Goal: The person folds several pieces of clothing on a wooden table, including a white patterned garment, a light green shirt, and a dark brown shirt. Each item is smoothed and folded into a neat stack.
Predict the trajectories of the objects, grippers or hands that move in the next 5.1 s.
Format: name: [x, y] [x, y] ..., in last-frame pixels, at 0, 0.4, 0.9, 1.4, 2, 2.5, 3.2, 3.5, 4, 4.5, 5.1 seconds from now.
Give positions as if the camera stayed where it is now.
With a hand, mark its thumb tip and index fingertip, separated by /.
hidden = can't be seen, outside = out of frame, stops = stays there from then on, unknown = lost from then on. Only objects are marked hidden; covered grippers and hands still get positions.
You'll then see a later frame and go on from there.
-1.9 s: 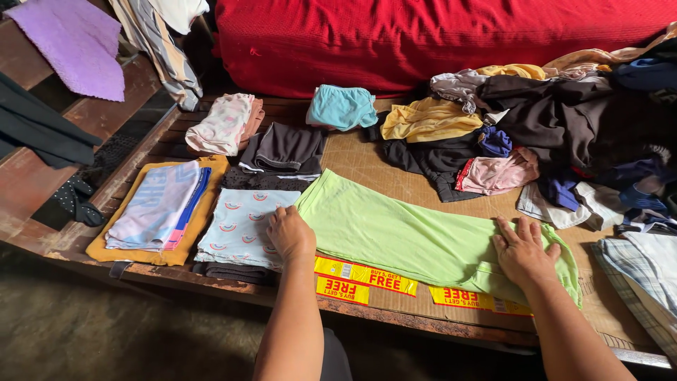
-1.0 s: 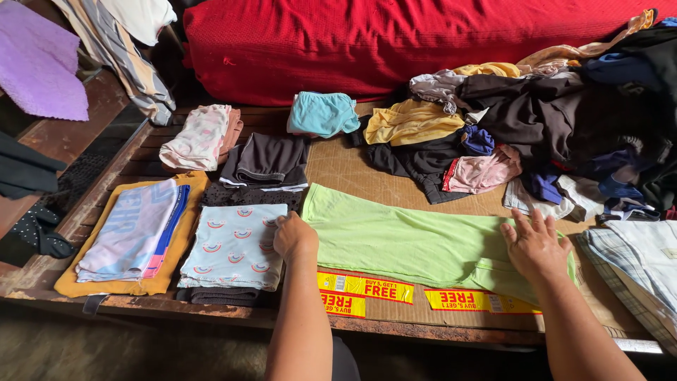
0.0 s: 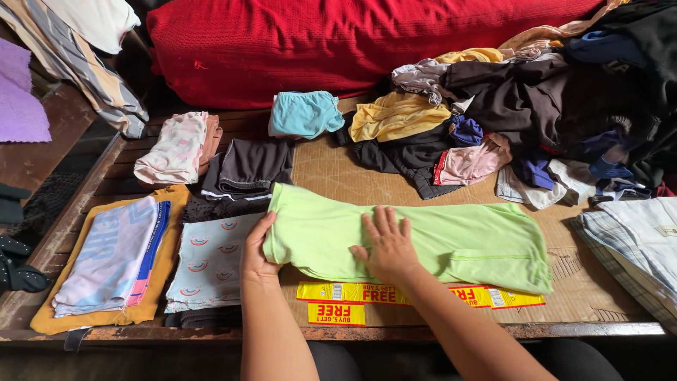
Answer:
light green shirt: [413, 241] [437, 235] [452, 238] [465, 244] [455, 243] [462, 239] [459, 239] [467, 242] [467, 246] [478, 243] [467, 249]
left hand: [272, 215]/[283, 206] [377, 210]/[383, 193] [406, 232]/[394, 204] [443, 268]/[422, 231] [425, 277]/[398, 233] [395, 264]/[379, 260] [391, 266]/[382, 252] [408, 272]/[400, 265] outside outside [441, 302]/[434, 297]
right hand: [351, 244]/[365, 209] [425, 204]/[397, 198] [464, 220]/[450, 215] [523, 228]/[521, 199] [496, 218]/[500, 201] [378, 201]/[394, 201] [394, 215]/[397, 197] [403, 224]/[407, 198] [406, 226]/[409, 203] [416, 224]/[418, 201] [434, 226]/[437, 201]

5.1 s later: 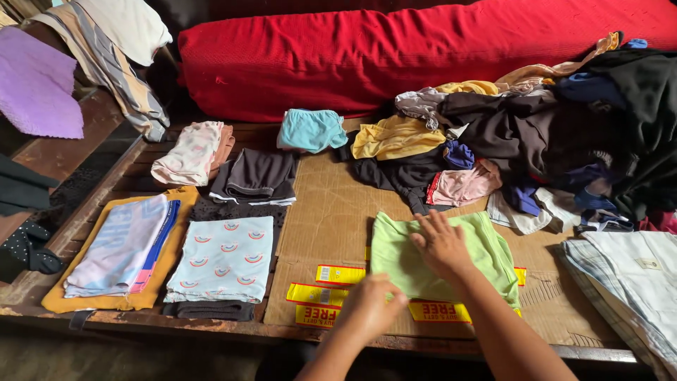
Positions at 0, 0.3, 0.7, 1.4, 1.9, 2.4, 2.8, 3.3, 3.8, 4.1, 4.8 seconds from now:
light green shirt: [442, 259] [442, 262] [441, 259] [442, 263] [439, 265] [414, 256] [437, 264] [434, 256] [426, 257] [426, 257] [382, 276]
left hand: [406, 296]/[401, 293] [383, 280]/[385, 265] [418, 253]/[406, 230] [374, 255]/[370, 250] [389, 258]/[388, 233] [387, 242]/[375, 211] [427, 247]/[421, 222] [465, 298]/[444, 260] [461, 310]/[436, 257] [424, 275]/[396, 256] [367, 276]/[362, 259]
right hand: [414, 235]/[419, 214] [448, 239]/[457, 218] [464, 246]/[474, 227] [485, 252]/[510, 248] [461, 242]/[484, 214] [411, 250]/[411, 231] [446, 246]/[433, 234] [453, 238]/[450, 215] [423, 250]/[430, 227] [435, 247]/[453, 223] [394, 251]/[400, 227]

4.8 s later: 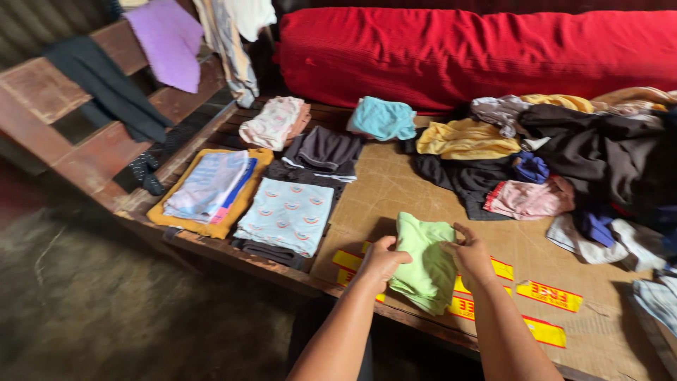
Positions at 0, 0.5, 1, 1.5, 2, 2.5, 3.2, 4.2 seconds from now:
light green shirt: [425, 261] [318, 230] [275, 206] stops
left hand: [410, 257]/[408, 242] [296, 228]/[301, 213] [255, 211]/[253, 196] [277, 215]/[257, 190] [309, 232]/[287, 200] [398, 224]/[376, 181] [438, 234]/[421, 194] [435, 223]/[416, 185]
right hand: [442, 243]/[453, 223] [345, 221]/[345, 197] [300, 204]/[299, 186] [299, 210]/[302, 188] [314, 224]/[323, 199] [410, 219]/[425, 193] [487, 222]/[507, 202] [470, 206]/[479, 195]

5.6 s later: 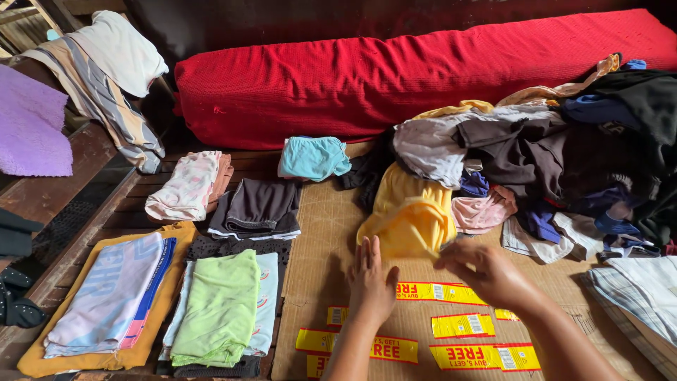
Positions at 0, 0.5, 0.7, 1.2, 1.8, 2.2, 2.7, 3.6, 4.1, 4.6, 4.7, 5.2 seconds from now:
yellow garment: [410, 217] [424, 262] [426, 267] [415, 277] [427, 285] [446, 256] [500, 255] stops
dark brown and white shirt: [439, 146] [439, 146] [439, 146] [481, 186] [408, 229] [376, 236] [392, 234] [425, 246] [467, 311] [479, 322] [472, 325] [478, 330]
dark brown shorts: [550, 159] [550, 159] [550, 159] [550, 159] [550, 159] [550, 159] [586, 199] [580, 195] outside stops
left hand: [397, 268]/[372, 236] [390, 281]/[391, 265] [393, 277]/[391, 272] [405, 280]/[383, 243] [328, 253]/[338, 230] [254, 260]/[270, 231] [346, 273]/[349, 246] [442, 324]/[443, 322] [467, 262]/[451, 258] [459, 277]/[446, 267] [453, 274]/[438, 263] [412, 277]/[399, 265]
right hand: [446, 269]/[441, 268] [450, 272]/[448, 270] [447, 236]/[447, 223] [438, 267]/[444, 282] [412, 328]/[398, 298] [449, 254]/[455, 247] [509, 226]/[542, 200] [471, 249]/[476, 208] [467, 300]/[468, 251] [483, 296]/[475, 264] [487, 297]/[482, 266] [513, 282]/[502, 283]

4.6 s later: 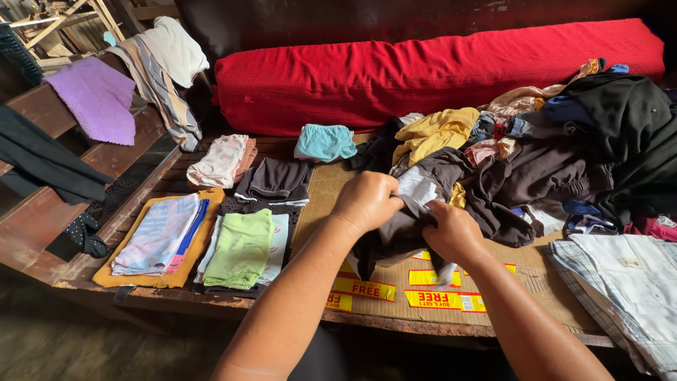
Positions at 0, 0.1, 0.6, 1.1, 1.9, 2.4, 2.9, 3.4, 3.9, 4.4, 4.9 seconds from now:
dark brown and white shirt: [404, 220] [402, 224] [403, 226] [403, 232] [391, 249] [414, 212] [428, 237] [420, 258] [417, 260] [432, 270] [438, 274]
left hand: [402, 202]/[396, 197] [398, 199]/[390, 193] [369, 197]/[363, 193] [364, 206]/[358, 205] [325, 276]/[330, 265] [305, 186]/[302, 183] [308, 264]/[306, 256] [329, 307]/[328, 292] [314, 289]/[313, 289] [309, 257]/[314, 258] [301, 242]/[312, 235]
right hand: [430, 230]/[428, 209] [435, 235]/[435, 213] [455, 223]/[450, 227] [464, 231]/[459, 230] [503, 256]/[499, 255] [556, 190]/[548, 192] [591, 213]/[589, 203] [572, 222]/[570, 202] [574, 226]/[574, 205] [597, 271]/[601, 248] [606, 315]/[612, 282]

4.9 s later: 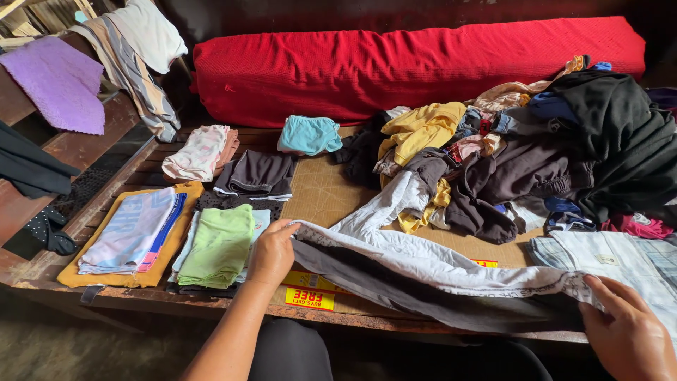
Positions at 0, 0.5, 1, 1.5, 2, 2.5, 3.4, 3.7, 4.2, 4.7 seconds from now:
dark brown and white shirt: [423, 270] [428, 222] [443, 145] [422, 184] [418, 176] [422, 171] [411, 172] [418, 173] [430, 159] [428, 174]
left hand: [286, 238]/[297, 230] [264, 206]/[274, 195] [196, 81]/[199, 59] [213, 98]/[228, 91] [212, 92]/[221, 78] [184, 58]/[196, 49] [161, 64]/[171, 60] [173, 51]/[181, 44] [163, 12]/[173, 1] [174, 46]/[189, 37]
right hand: [584, 309]/[590, 277] [598, 226]/[609, 210] [634, 125]/[640, 113] [649, 102]/[651, 94] [661, 112]/[661, 96] [672, 95]/[665, 81] [661, 89]/[662, 68] outside outside outside

